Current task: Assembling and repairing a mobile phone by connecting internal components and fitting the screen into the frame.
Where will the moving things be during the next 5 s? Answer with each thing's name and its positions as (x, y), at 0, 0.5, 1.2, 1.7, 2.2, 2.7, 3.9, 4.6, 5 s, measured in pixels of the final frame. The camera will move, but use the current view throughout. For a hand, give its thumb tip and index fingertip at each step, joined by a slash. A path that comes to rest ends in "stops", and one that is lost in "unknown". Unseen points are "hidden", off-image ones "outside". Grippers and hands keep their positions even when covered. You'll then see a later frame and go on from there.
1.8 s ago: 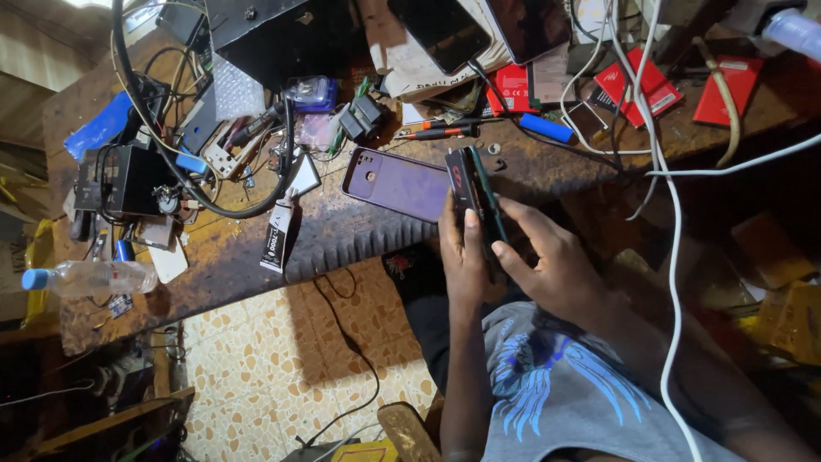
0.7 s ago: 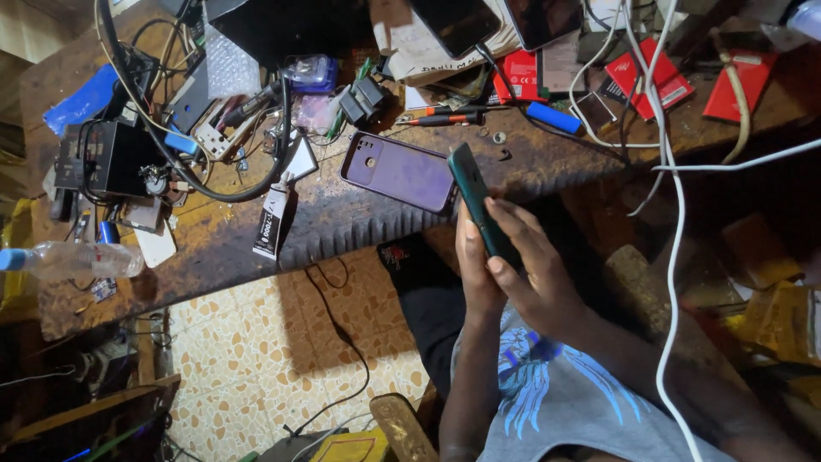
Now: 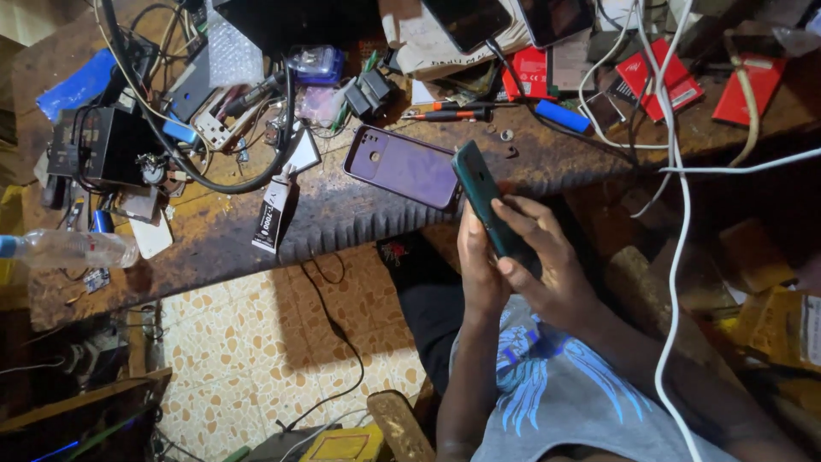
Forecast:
teal smartphone with black screen: (493, 209) (495, 214) (497, 215) (505, 218) (509, 224) (513, 215) (538, 231) (544, 242) (545, 239)
left hand: (470, 220)/(495, 184) (468, 224)/(497, 181) (467, 226)/(488, 183) (482, 226)/(502, 179) (497, 226)/(504, 183) (503, 214)/(487, 175) (538, 220)/(518, 180) (567, 241)/(510, 195) (568, 247)/(503, 211)
right hand: (500, 265)/(496, 203) (498, 271)/(497, 205) (495, 277)/(497, 212) (506, 276)/(506, 208) (506, 279)/(513, 207) (527, 251)/(515, 202) (554, 222)/(539, 179) (587, 202)/(555, 168) (584, 206)/(553, 198)

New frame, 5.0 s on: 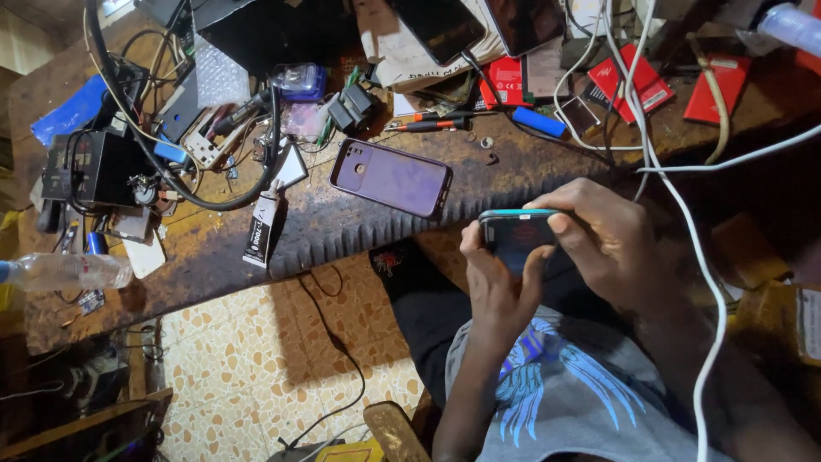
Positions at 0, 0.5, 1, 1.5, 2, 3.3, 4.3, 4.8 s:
left hand: (546, 250)/(482, 218) (494, 239)/(488, 214) (499, 240)/(495, 212) (509, 242)/(501, 212) (524, 247)/(507, 214) (519, 248)/(501, 228) (522, 256)/(495, 241) (505, 249)/(486, 237)
right hand: (551, 211)/(523, 204) (514, 246)/(489, 195) (520, 252)/(494, 198) (527, 258)/(497, 201) (543, 258)/(509, 200) (523, 266)/(531, 252) (526, 258)/(526, 250) (535, 263)/(529, 248)

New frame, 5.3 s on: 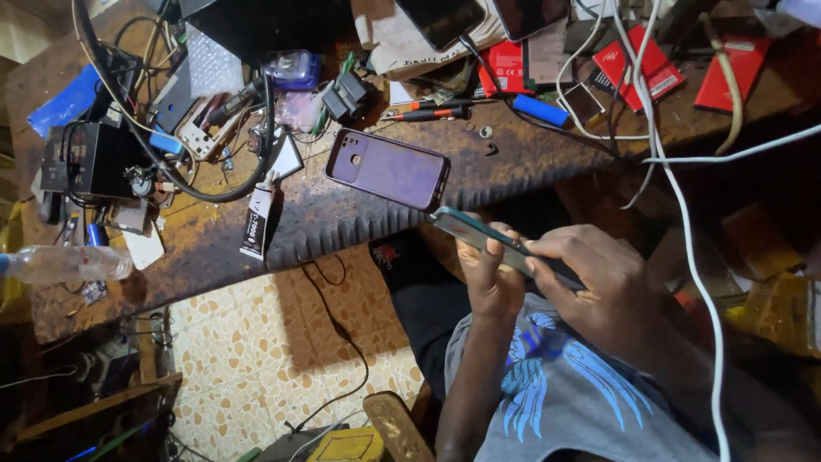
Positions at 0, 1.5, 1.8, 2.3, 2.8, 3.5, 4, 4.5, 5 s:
teal smartphone with black screen: (507, 249) (513, 254) (510, 235) (512, 220) (515, 207) (497, 200) (500, 175) (516, 187) (513, 203)
left hand: (495, 239)/(476, 223) (472, 231)/(483, 210) (477, 209)/(489, 184) (515, 221)/(490, 213) (531, 204)/(512, 192) (487, 205)/(477, 193) (482, 195)/(504, 206) (493, 209)/(517, 225) (495, 209)/(527, 227)
right hand: (520, 256)/(522, 253) (544, 250)/(505, 189) (531, 253)/(521, 222) (552, 225)/(535, 170) (514, 203)/(513, 194) (513, 189)/(506, 185) (527, 187)/(501, 132) (551, 194)/(509, 130) (533, 229)/(476, 171)

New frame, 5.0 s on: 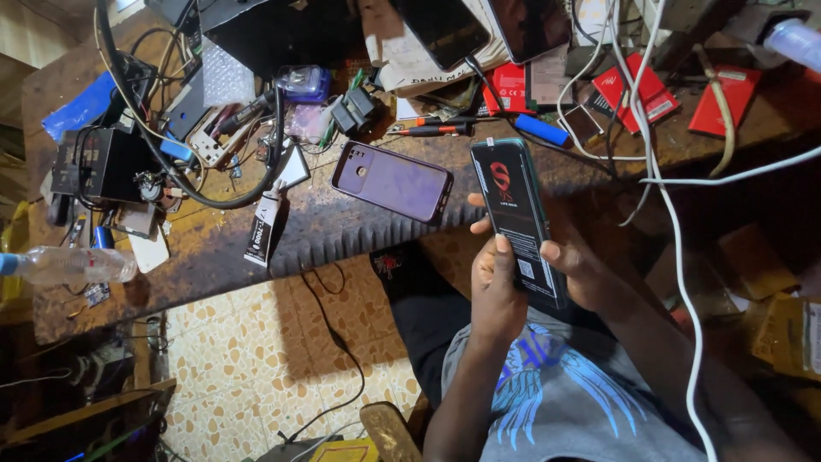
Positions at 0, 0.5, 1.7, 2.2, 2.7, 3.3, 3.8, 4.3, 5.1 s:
teal smartphone with black screen: (518, 222) (527, 222) (514, 252) (512, 256) (510, 259) (506, 265) (514, 270) (512, 265) (509, 260)
left hand: (500, 226)/(531, 245) (521, 250)/(518, 248) (521, 241)/(474, 199) (522, 247)/(473, 199) (513, 252)/(470, 200) (502, 255)/(460, 209) (504, 251)/(464, 202) (508, 248)/(465, 202) (490, 259)/(476, 183)
right hand: (538, 248)/(483, 191) (579, 230)/(524, 208) (535, 253)/(491, 211) (538, 257)/(499, 205) (530, 263)/(491, 214) (524, 286)/(482, 228) (527, 261)/(483, 221) (521, 267)/(488, 220) (522, 295)/(495, 227)

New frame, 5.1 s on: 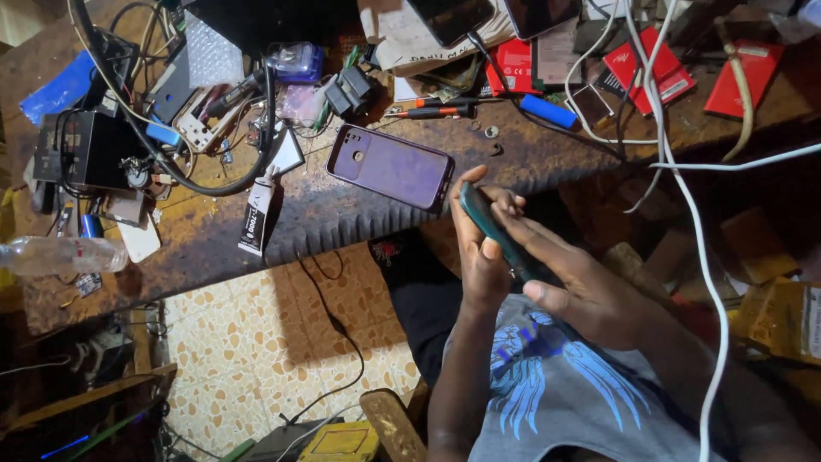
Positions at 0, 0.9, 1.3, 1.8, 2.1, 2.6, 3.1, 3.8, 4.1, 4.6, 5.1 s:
teal smartphone with black screen: (512, 250) (524, 264) (521, 262) (515, 258) (509, 255) (517, 267) (517, 263) (522, 272) (524, 275) (523, 275) (515, 273)
left hand: (492, 249)/(476, 168) (485, 258)/(500, 162) (481, 254)/(500, 163) (490, 270)/(487, 177) (493, 272)/(484, 177) (495, 239)/(472, 182) (512, 234)/(479, 176) (528, 245)/(493, 182) (535, 250)/(499, 183) (537, 252)/(499, 187) (532, 258)/(471, 196)
right hand: (525, 288)/(497, 214) (521, 310)/(511, 213) (520, 308)/(507, 213) (516, 304)/(504, 223) (523, 302)/(502, 227) (555, 279)/(548, 271) (548, 265)/(540, 269) (551, 283)/(559, 282) (555, 292)/(557, 282) stops

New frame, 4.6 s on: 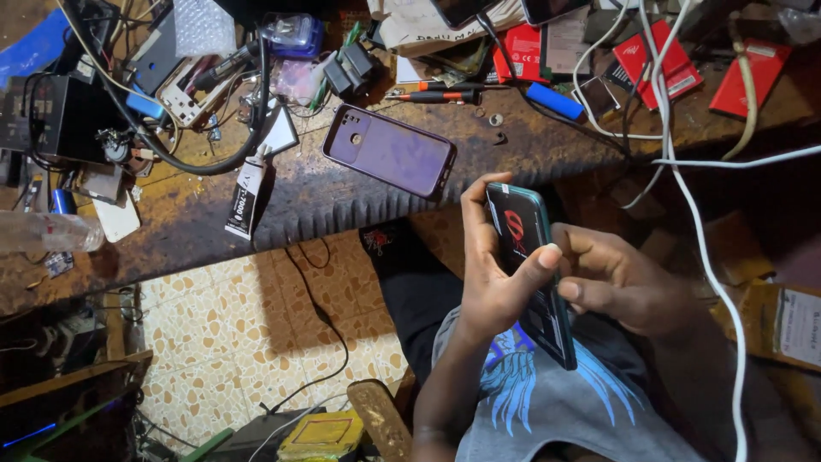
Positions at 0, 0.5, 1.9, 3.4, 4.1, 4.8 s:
teal smartphone with black screen: (532, 272) (523, 270) (544, 282) (526, 271) (499, 264) (514, 279)
left hand: (553, 249)/(510, 181) (547, 255)/(482, 188) (563, 270)/(527, 187) (532, 248)/(498, 184) (515, 297)/(468, 197) (534, 332)/(487, 209)
right hand: (564, 285)/(568, 281) (566, 289)/(568, 282) (574, 304)/(586, 301) (558, 292)/(554, 265) (544, 317)/(555, 311) (558, 351)/(572, 333)

